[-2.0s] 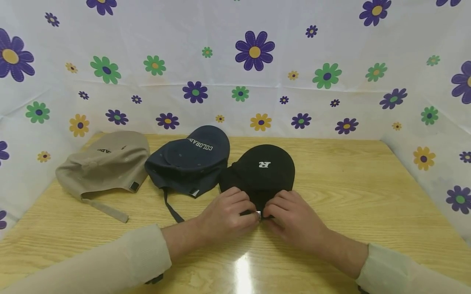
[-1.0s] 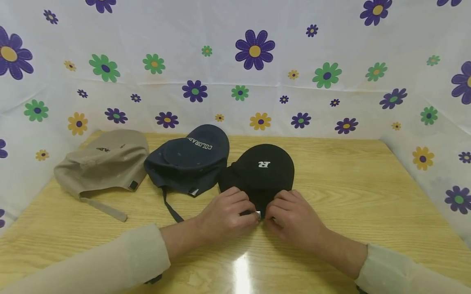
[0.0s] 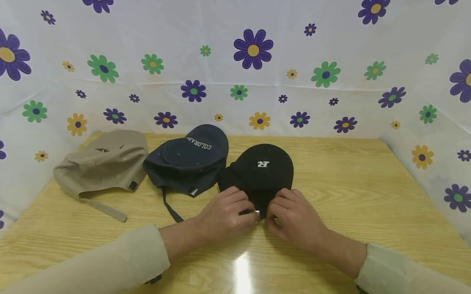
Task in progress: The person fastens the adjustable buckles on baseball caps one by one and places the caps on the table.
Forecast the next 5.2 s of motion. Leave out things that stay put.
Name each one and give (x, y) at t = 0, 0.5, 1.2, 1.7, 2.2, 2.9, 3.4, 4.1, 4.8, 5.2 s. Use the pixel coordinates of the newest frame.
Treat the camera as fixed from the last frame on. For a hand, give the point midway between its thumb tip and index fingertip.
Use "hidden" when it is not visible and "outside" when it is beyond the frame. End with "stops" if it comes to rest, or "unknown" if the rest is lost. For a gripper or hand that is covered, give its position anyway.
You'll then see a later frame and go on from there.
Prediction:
right hand: (261, 213) (262, 212) (258, 211) (256, 212) (258, 213) (258, 212) (260, 211) (264, 211) (264, 210) (250, 208)

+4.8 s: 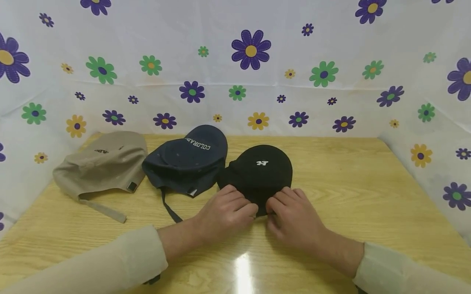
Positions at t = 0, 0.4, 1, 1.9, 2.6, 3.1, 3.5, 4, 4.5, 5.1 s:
black baseball cap with white R: (257, 177) (258, 178) (258, 179) (257, 178) (260, 178) (260, 179) (260, 179) (260, 180) (272, 182) (304, 181)
left hand: (245, 206) (248, 208) (250, 210) (251, 211) (242, 207) (219, 198) (190, 179) (169, 166) (168, 169) (168, 170)
right hand: (262, 210) (249, 208) (250, 210) (253, 209) (258, 208) (262, 192) (262, 182) (270, 177) (288, 175) (322, 173)

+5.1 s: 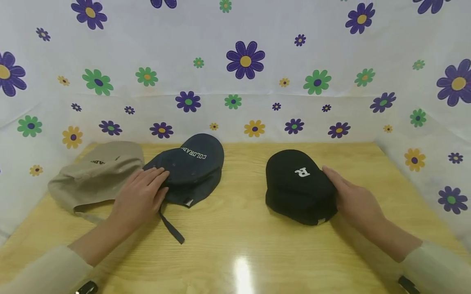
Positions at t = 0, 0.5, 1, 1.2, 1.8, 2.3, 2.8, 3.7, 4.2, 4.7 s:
black baseball cap with white R: (300, 188) (346, 182) (374, 178) stops
navy Colorado baseball cap: (185, 170) (185, 170) (184, 171) (183, 171) (183, 170) (184, 171) (186, 172) (196, 172) (206, 172) (215, 173)
left hand: (165, 179) (161, 184) (153, 186) (149, 189) (152, 191) (153, 192) (157, 189) (171, 196) (183, 199) (196, 203)
right hand: (318, 178) (364, 176) (392, 176) (388, 176) (354, 175) (318, 188) (298, 199) (279, 199) (271, 200) (265, 202)

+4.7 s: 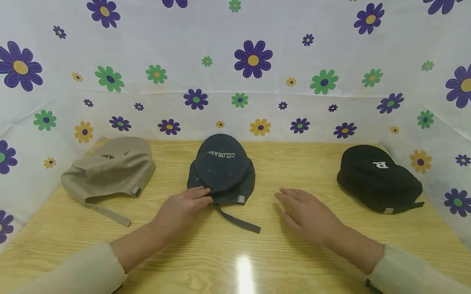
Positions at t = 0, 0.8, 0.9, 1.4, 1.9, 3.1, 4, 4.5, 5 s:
navy Colorado baseball cap: (222, 170) (250, 179) (253, 180) (257, 182) (257, 183) (256, 182) (251, 182) (250, 182) (247, 184)
left hand: (202, 199) (235, 211) (238, 213) (236, 213) (227, 212) (233, 216) (245, 240) (246, 227) (243, 222)
right hand: (269, 199) (262, 206) (263, 208) (264, 216) (263, 219) (267, 210) (260, 211) (259, 211) (254, 218)

